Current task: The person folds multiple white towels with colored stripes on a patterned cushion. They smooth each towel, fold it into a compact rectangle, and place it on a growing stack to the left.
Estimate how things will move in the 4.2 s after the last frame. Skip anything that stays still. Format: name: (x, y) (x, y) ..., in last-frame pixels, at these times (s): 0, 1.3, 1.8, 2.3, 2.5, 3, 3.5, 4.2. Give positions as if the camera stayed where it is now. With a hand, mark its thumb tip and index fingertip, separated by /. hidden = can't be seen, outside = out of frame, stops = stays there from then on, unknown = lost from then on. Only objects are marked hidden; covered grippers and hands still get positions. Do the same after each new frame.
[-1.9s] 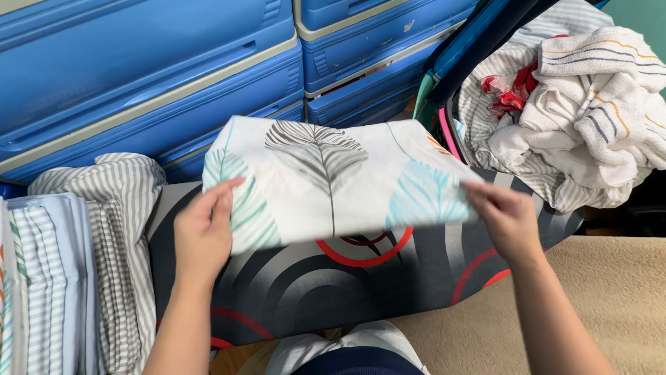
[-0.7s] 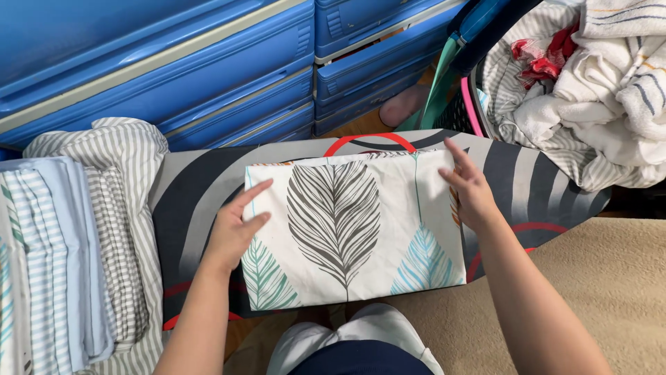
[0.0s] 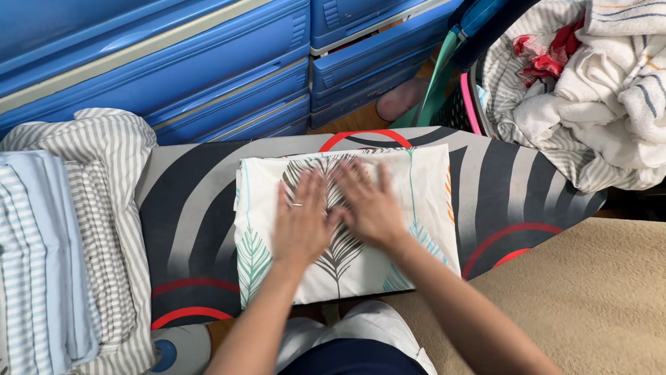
white leaf-print pillowcase: (347, 224) (380, 198) (406, 195) (391, 198) (391, 198) (380, 200) (240, 216) outside
left hand: (340, 210)/(322, 175) (349, 220)/(323, 151) (393, 203)/(395, 180) (386, 202)/(386, 156) (370, 166)/(370, 130) (351, 199)/(333, 196) (214, 248)/(174, 234) outside
right hand: (343, 209)/(345, 172) (392, 197)/(380, 169) (435, 208)/(426, 176) (385, 201)/(386, 164) (396, 236)/(399, 196) (398, 201)/(402, 189) (269, 222)/(269, 221) outside

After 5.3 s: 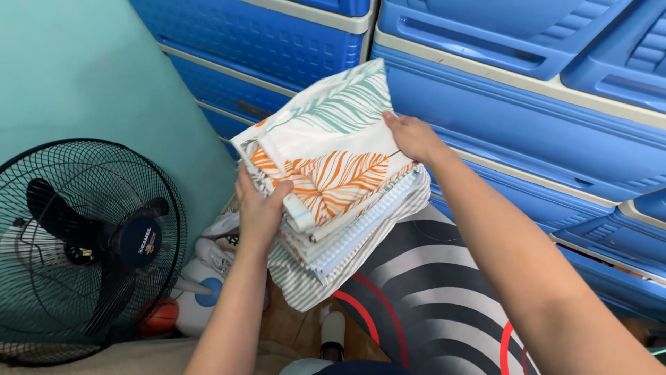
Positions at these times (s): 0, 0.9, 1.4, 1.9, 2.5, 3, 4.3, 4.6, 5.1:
white leaf-print pillowcase: (328, 151) (371, 164) (418, 176) stops
left hand: (290, 184)/(246, 159) (330, 198)/(301, 164) (365, 153)/(327, 116) (356, 183)/(311, 146) (347, 173)/(307, 135) (403, 168)/(369, 115) outside outside outside
right hand: (385, 109)/(389, 119) (358, 149)/(359, 112) (355, 161)/(350, 116) (362, 150)/(362, 121) (400, 155)/(401, 125) (495, 206)/(504, 198) outside outside outside

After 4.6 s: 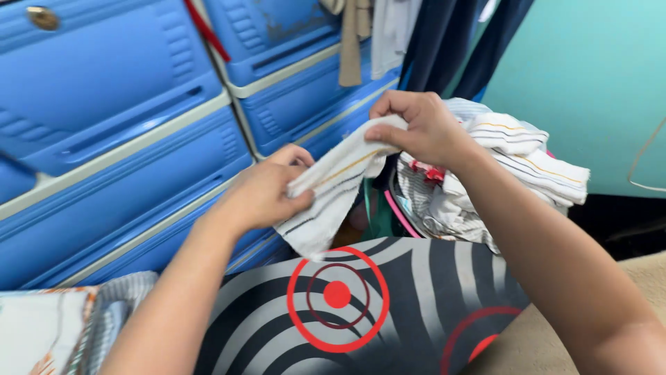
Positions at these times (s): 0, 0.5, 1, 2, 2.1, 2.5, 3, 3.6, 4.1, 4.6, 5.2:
white striped hand towel: (335, 187) (268, 183) (270, 235) (332, 307) (334, 305) (333, 302) (333, 302) (333, 302) (333, 302) (313, 316) (316, 258)
left hand: (315, 192)/(310, 184) (179, 178)/(180, 181) (264, 160)/(271, 167) outside/(244, 370) outside (327, 310)/(305, 286) (302, 300)/(281, 276) (242, 316)/(213, 304) (223, 334)/(195, 331) (205, 368)/(233, 337) (248, 259)/(249, 249)
right hand: (370, 139)/(377, 125) (332, 109)/(328, 106) (273, 218)/(283, 201) (436, 317)/(399, 297) (448, 317)/(404, 295) (326, 315)/(319, 283) (339, 278)/(331, 253) (396, 241)/(405, 214) (377, 229)/(382, 205) (301, 240)/(307, 244) (364, 185)/(364, 192)

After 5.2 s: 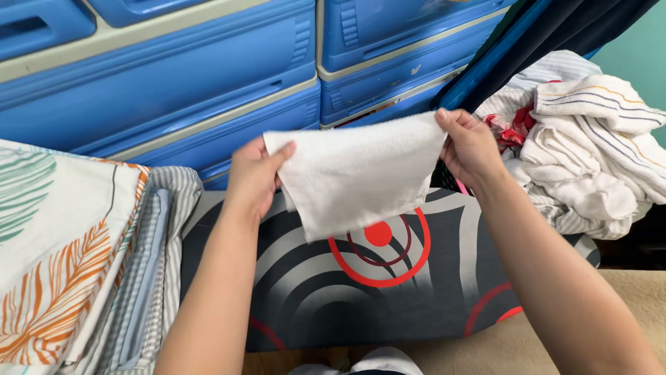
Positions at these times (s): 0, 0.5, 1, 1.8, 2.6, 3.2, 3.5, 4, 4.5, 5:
white striped hand towel: (359, 172) (348, 193) (351, 240) (352, 244) (349, 238) (349, 238) (350, 240) (330, 185) (338, 235) (334, 239)
left hand: (295, 142)/(296, 135) (283, 235)/(281, 223) (290, 291)/(294, 284) (287, 259)/(292, 215) (349, 231)/(331, 202) (291, 240)/(260, 220) (300, 246)/(289, 249) (263, 221)/(264, 213) (283, 248)/(288, 230) (296, 256)/(292, 221)
right hand: (445, 107)/(442, 115) (432, 228)/(423, 222) (423, 268)/(424, 266) (416, 198)/(410, 198) (336, 239)/(331, 208) (406, 219)/(422, 189) (398, 229)/(410, 216) (412, 202)/(407, 192) (392, 213)/(398, 205) (373, 216)/(377, 191)

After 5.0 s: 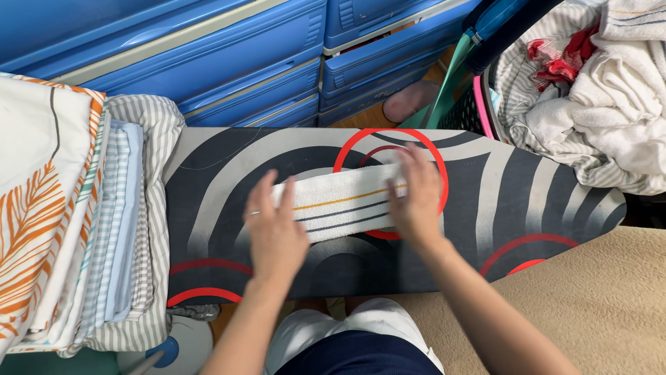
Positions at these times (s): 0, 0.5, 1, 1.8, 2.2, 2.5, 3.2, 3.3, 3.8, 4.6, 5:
white striped hand towel: (341, 203) (341, 203) (201, 210) (189, 146) stops
white striped hand towel: (637, 17) (637, 17) (637, 17) (637, 17) (637, 17) (637, 17) outside outside (467, 98) (373, 149) (371, 186)
left hand: (297, 220)/(293, 182) (282, 205)/(256, 198) (161, 297)/(104, 294) (228, 266)/(181, 244) (362, 172)/(394, 147) (465, 129)/(496, 101) (523, 98)/(521, 89) (535, 91)/(528, 84) (457, 85)/(451, 63) (325, 104)/(329, 110) (356, 166)/(356, 146)
right hand: (389, 182)/(397, 153) (399, 208)/(418, 182) (233, 129)/(232, 117) (237, 225)/(210, 190) (541, 152)/(561, 126) (650, 93)/outside (659, 52)/outside outside (487, 112)/(497, 92) (395, 124)/(382, 118) (404, 142)/(390, 146)

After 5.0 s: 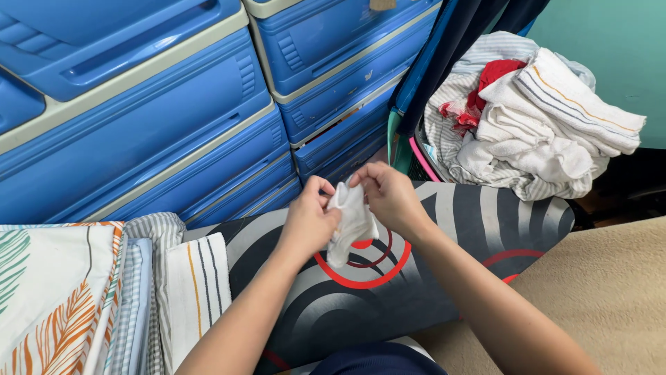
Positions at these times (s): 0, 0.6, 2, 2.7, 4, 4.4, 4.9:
white striped hand towel: (350, 221) (350, 186) (368, 222) (361, 234) (361, 234) (361, 234) (344, 187)
left hand: (336, 209)/(331, 194) (227, 195)/(234, 179) (285, 272)/(272, 241) (353, 229)/(332, 203) (310, 237)/(283, 215) (278, 239)/(254, 219) (234, 179)/(228, 180)
right hand: (365, 182)/(355, 187) (474, 150)/(472, 143) (473, 199)/(469, 204) (352, 230)/(350, 200) (423, 219)/(438, 188) (449, 204)/(464, 181) (446, 125)/(449, 117)

